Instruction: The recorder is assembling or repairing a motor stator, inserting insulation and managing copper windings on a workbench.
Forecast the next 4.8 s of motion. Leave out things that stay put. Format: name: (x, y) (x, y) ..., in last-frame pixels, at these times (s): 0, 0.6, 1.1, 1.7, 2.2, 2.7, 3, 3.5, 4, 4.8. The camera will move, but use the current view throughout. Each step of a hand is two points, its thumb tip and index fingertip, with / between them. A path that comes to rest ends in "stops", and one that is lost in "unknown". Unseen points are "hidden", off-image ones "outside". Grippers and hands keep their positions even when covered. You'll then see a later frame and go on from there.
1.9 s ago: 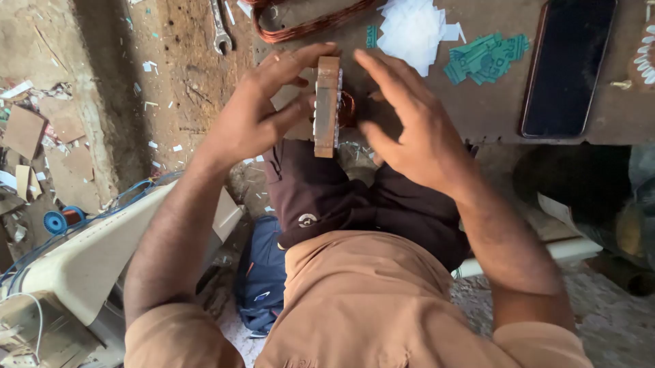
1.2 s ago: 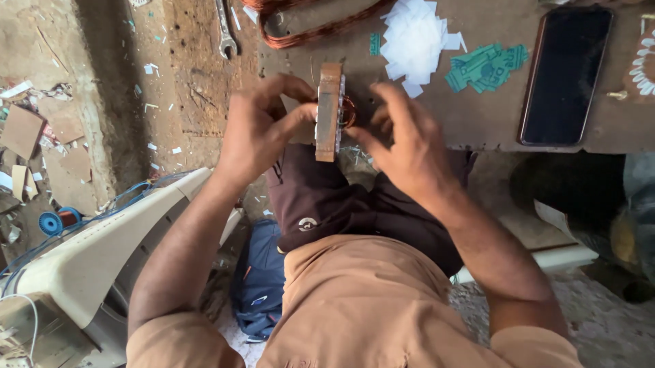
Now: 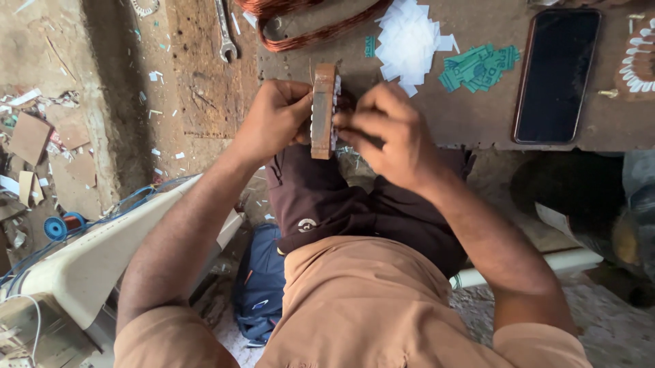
left hand: (319, 93)/(327, 111) (320, 99)/(328, 110) (320, 117)/(327, 109) (314, 113)/(321, 92) (315, 112)/(323, 93) (312, 93)/(316, 89) (317, 103)/(336, 63) (312, 105)/(331, 64) (317, 108)/(327, 117) (314, 115)/(319, 102)
right hand: (343, 137)/(341, 120) (364, 144)/(344, 119) (345, 118)/(340, 96) (354, 107)/(351, 101) (355, 100)/(354, 91) (340, 117)/(351, 89) (347, 114)/(357, 108) (347, 108)/(354, 106) (385, 105)/(362, 90) (354, 114)/(348, 101)

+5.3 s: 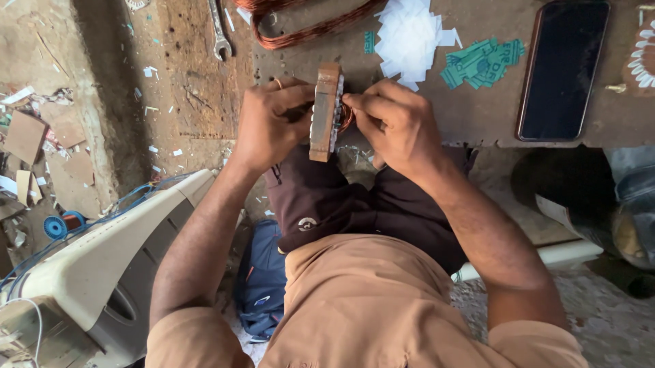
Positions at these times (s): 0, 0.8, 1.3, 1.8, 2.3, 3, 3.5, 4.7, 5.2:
small white insulation paper piece: (408, 85) (408, 85) (408, 85) (408, 85) (408, 85) (391, 138) (368, 195) (350, 101) (350, 101)
left hand: (316, 113)/(322, 91) (309, 110)/(317, 95) (314, 92)/(319, 88) (317, 97)/(312, 49) (314, 96)/(327, 57) (288, 112)/(280, 110) (360, 203)/(359, 192) (335, 103)/(333, 60) (320, 100)/(334, 57)
right hand: (358, 108)/(348, 102) (340, 120)/(347, 94) (342, 112)/(342, 93) (344, 109)/(349, 92) (347, 109)/(352, 101) (396, 155)/(395, 143) (374, 202)/(377, 186) (357, 108)/(358, 101) (355, 105)/(358, 98)

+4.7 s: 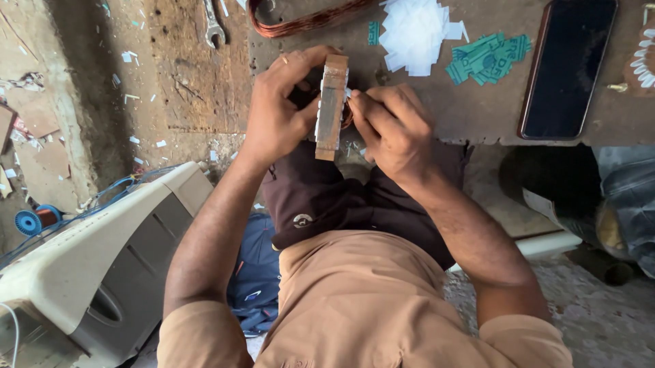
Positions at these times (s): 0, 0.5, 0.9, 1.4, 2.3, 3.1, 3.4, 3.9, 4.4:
motor stator with copper winding and white label: (332, 106) (329, 107) (330, 108) (330, 108) (327, 109) (326, 108) (327, 108) (331, 89) (342, 84)
left hand: (331, 96)/(330, 51) (316, 93)/(331, 48) (310, 93)/(326, 49) (326, 96)/(324, 46) (326, 93)/(326, 48) (302, 103)/(326, 50) (304, 101)/(323, 50) (318, 90)/(315, 61) (340, 81)/(343, 59)
right hand: (354, 102)/(356, 94) (352, 98)/(355, 91) (353, 99)/(357, 93) (350, 102)/(354, 94) (350, 101)/(357, 97) (343, 98)/(359, 91) (347, 96)/(355, 83) (336, 166)/(328, 142) (321, 145)/(326, 134)

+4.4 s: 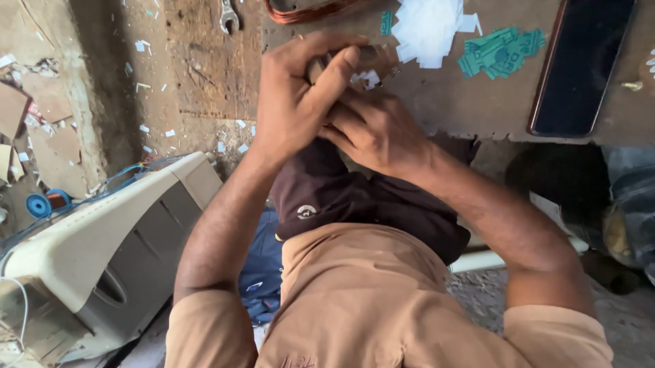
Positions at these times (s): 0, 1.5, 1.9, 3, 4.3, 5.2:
motor stator with copper winding and white label: (353, 65) (326, 84) (362, 75) (370, 64) (379, 57) (374, 53)
left hand: (352, 59)/(356, 38) (320, 90)/(308, 54) (354, 73)/(356, 47) (375, 58)/(385, 48) (387, 47)/(377, 45) (408, 66)/(390, 15)
right hand: (328, 130)/(334, 118) (346, 149)/(345, 131) (350, 149)/(345, 110) (340, 111)/(358, 104) (340, 110)/(360, 108) (374, 109)/(378, 91)

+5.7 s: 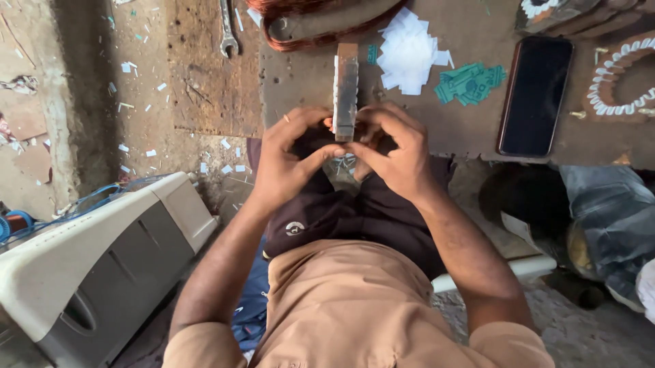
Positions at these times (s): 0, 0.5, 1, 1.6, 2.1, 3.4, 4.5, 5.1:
motor stator with copper winding and white label: (346, 92) (350, 96) (349, 97) (349, 97) (350, 114) (345, 111) hidden (329, 118)
left hand: (347, 154)/(332, 113) (346, 151)/(329, 130) (316, 142)/(300, 79) (338, 157)/(322, 117) (337, 140)/(331, 126) (313, 84)/(324, 111) (355, 157)/(381, 94) (325, 118)/(297, 101)
right hand: (347, 144)/(356, 115) (347, 146)/(362, 141) (401, 143)/(394, 83) (403, 116)/(393, 101) (372, 129)/(370, 119) (376, 79)/(363, 71) (452, 110)/(448, 104) (391, 109)/(389, 104)

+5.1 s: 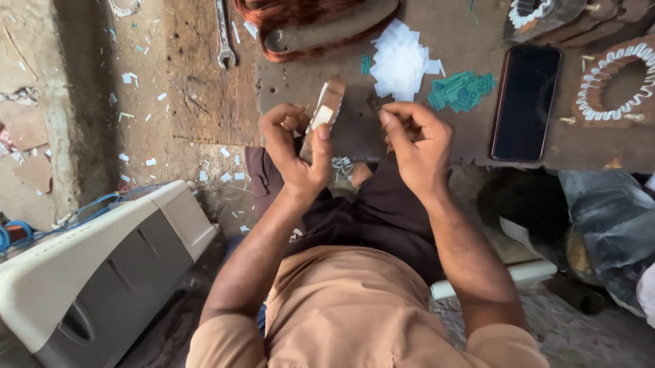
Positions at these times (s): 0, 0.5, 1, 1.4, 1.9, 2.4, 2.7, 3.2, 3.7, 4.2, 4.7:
motor stator with copper winding and white label: (322, 120) (312, 117) stops
loose copper wire coil: hidden hidden hidden (429, 162) (394, 192) (407, 195) (401, 193) (380, 148) (370, 134) (406, 154) (345, 125)
left hand: (321, 121)/(293, 106) (241, 110)/(243, 112) (196, 102)/(193, 97) (405, 81)/(428, 102) (372, 196)/(373, 199) (295, 188)/(300, 195) (309, 178)/(311, 192) (305, 108)/(313, 140) (316, 97)/(326, 129) (285, 108)/(290, 104) (295, 116)/(296, 116)

